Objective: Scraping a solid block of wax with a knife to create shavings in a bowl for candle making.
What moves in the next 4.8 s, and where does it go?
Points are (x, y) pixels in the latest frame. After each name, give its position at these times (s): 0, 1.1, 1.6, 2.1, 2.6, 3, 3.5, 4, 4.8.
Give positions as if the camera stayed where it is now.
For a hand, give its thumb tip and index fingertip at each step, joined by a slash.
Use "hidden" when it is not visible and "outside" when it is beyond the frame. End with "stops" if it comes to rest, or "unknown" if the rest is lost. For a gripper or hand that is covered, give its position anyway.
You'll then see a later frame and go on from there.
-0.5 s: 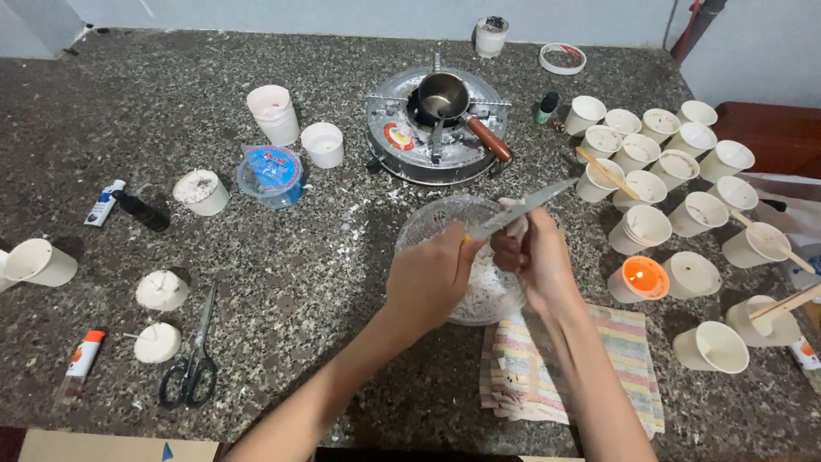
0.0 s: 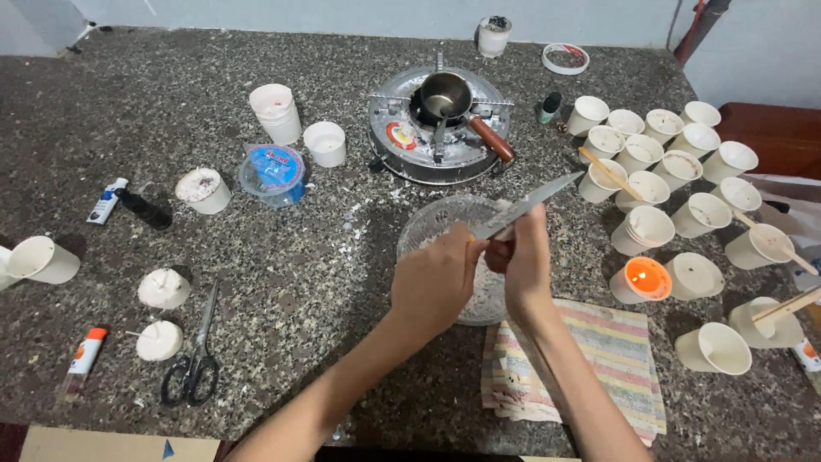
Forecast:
steel kitchen knife: (508, 216) (513, 215) (516, 208) (514, 222) (512, 219) (516, 222) (515, 228) (513, 229) (515, 234)
small white wax block: (505, 232) (507, 232) (509, 233) (528, 227) (526, 233) (521, 233) (518, 232) (509, 223) (510, 225)
left hand: (483, 242)/(463, 259) (482, 241)/(465, 263) (481, 237)/(463, 257) (487, 247)/(464, 261) (482, 244)/(460, 256) (489, 244)/(486, 220) (491, 255)/(504, 213) stops
right hand: (521, 213)/(501, 225) (505, 229)/(510, 238) (503, 236)/(499, 237) (525, 196)/(513, 224) (519, 200)/(518, 235) (512, 195)/(514, 235) (505, 210)/(502, 235) (506, 203)/(512, 240) (504, 213)/(503, 236)

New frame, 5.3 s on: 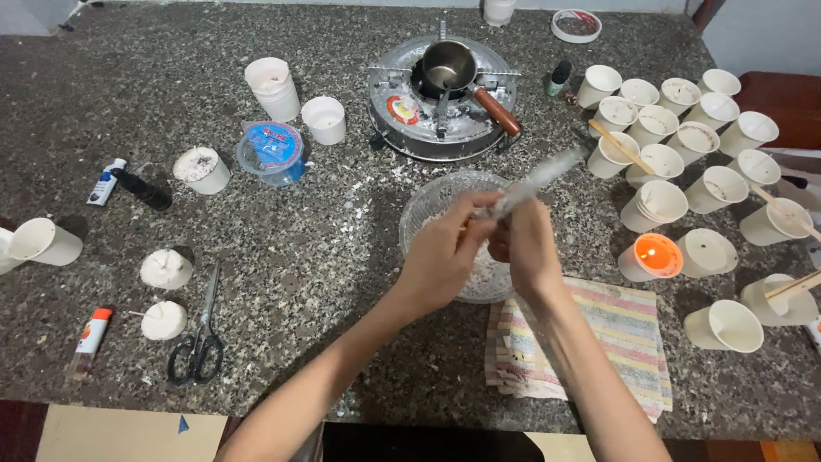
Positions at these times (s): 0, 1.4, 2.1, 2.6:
steel kitchen knife: (513, 196) (499, 174) (498, 171) (505, 176)
left hand: (490, 224)/(499, 200) (473, 204)/(483, 184) (472, 200)/(488, 182) (477, 204)/(492, 183)
right hand: (504, 195)/(494, 222) (498, 188)/(474, 186) (485, 181)/(473, 191) (503, 177)/(486, 191)

